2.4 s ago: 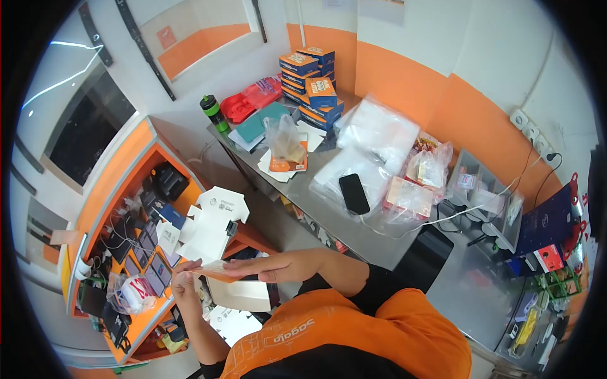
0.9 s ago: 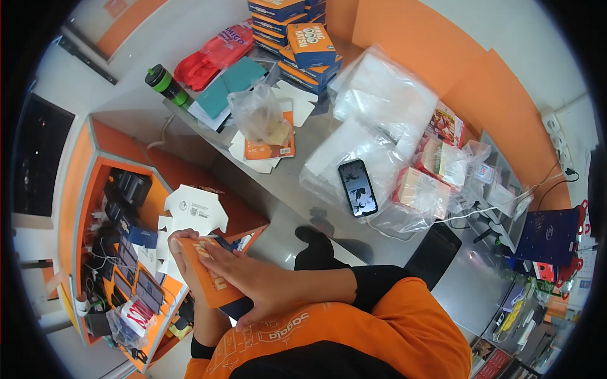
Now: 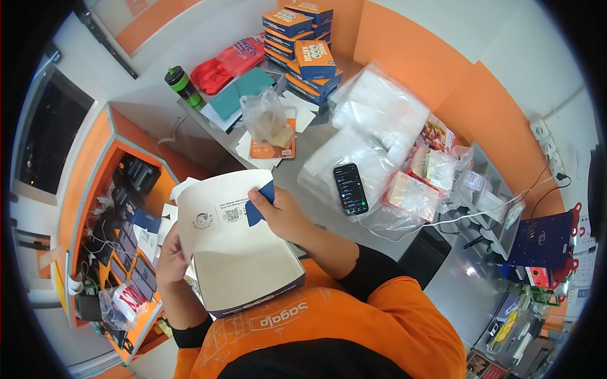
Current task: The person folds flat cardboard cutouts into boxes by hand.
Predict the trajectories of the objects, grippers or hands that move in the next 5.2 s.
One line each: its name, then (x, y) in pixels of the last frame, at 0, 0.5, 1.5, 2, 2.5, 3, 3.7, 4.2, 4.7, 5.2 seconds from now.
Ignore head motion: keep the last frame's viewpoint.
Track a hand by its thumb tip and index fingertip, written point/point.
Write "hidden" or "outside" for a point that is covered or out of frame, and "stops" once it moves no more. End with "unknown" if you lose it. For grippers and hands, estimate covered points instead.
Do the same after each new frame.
orange and blue cardboard box: (239, 248) (238, 243) (226, 224) (224, 228) (224, 228) (230, 248) (239, 251) (184, 287) (189, 346) (226, 376)
left hand: (189, 244)/(197, 222) (198, 215)/(210, 217) (175, 220)/(192, 223) (174, 226)/(189, 227) (175, 229)/(182, 220) (190, 233)/(192, 229) (191, 243)/(188, 230) (154, 298)/(144, 289) (164, 363)/(161, 359) outside
right hand: (250, 193)/(247, 196) (272, 202)/(267, 197) (377, 188)/(379, 188) (382, 190)/(381, 192) (383, 194)/(382, 191) (359, 200)/(359, 191) (244, 216)/(234, 197) (171, 256)/(154, 252) (150, 320)/(145, 323) (187, 365)/(187, 368)

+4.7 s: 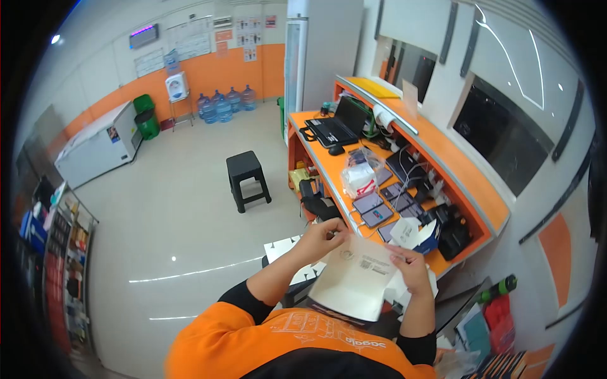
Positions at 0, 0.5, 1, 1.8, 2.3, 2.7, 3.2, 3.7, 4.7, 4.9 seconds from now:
orange and blue cardboard box: (353, 280) (305, 291) (250, 312) (237, 336) (240, 339) (243, 339) (251, 318) (261, 323) (256, 323) (249, 317)
left hand: (344, 238)/(346, 234) (293, 259)/(301, 253) (216, 294)/(214, 291) (216, 320)/(224, 316) (218, 319)/(220, 314) (224, 321)/(227, 317) (217, 315)/(214, 300) (229, 323)/(233, 317) (232, 326)/(239, 318) (232, 318)/(230, 303)
right hand: (391, 258)/(387, 247) (336, 264)/(328, 256) (264, 275)/(264, 272) (236, 312)/(235, 305) (237, 315)/(238, 307) (243, 316)/(245, 310) (270, 285)/(268, 281) (281, 298)/(279, 298) (276, 309)/(269, 294) (265, 312)/(259, 285)

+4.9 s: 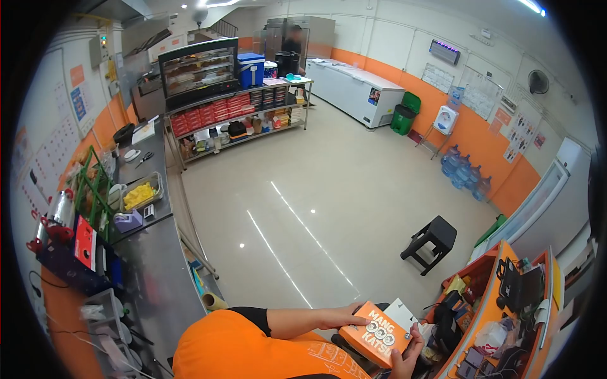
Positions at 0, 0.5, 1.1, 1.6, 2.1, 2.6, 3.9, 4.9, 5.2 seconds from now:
orange and blue cardboard box: (375, 335) (383, 331) (385, 343) (377, 357) (383, 336) (400, 338) (413, 337) (407, 369) (407, 371)
left hand: (368, 323)/(369, 310) (376, 327)/(384, 291) (388, 335)/(397, 302) (389, 351)/(393, 324) (383, 324)/(378, 298) (395, 331)/(396, 299) (398, 328)/(398, 297) (407, 350)/(408, 340) (408, 354)/(412, 342)
right hand: (392, 348)/(414, 330) (398, 337)/(407, 322) (405, 339)/(407, 330) (385, 344)/(387, 334) (407, 355)/(419, 344) (416, 353)/(432, 343) (429, 356)/(455, 338) outside outside

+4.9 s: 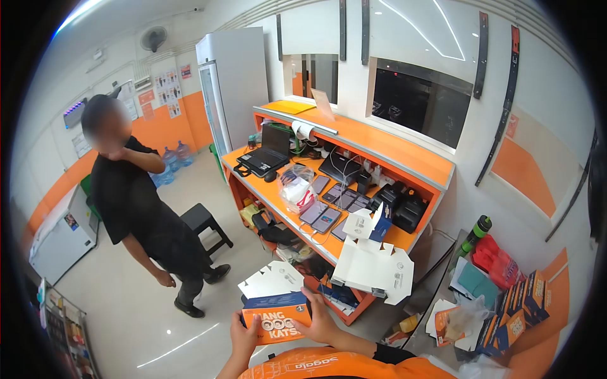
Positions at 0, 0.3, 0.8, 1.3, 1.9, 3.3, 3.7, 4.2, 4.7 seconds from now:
orange and blue cardboard box: (276, 319) (278, 320) (270, 325) (274, 317) (289, 306) (302, 336) (309, 332) (315, 328) (310, 328)
left hand: (257, 317)/(248, 313) (260, 317)/(250, 311) (245, 325)/(246, 319) (241, 318)/(238, 302) (270, 321)/(256, 292) (282, 327)/(286, 332) (290, 319)/(286, 327) (299, 313)/(303, 318) (293, 327)/(295, 323)
right hand: (293, 321)/(304, 291) (296, 323)/(308, 293) (287, 326)/(298, 295) (296, 310)/(304, 282) (315, 292)/(303, 297) (322, 324)/(314, 328) (330, 321)/(322, 324) (337, 319)/(328, 323) (328, 327)/(322, 320)

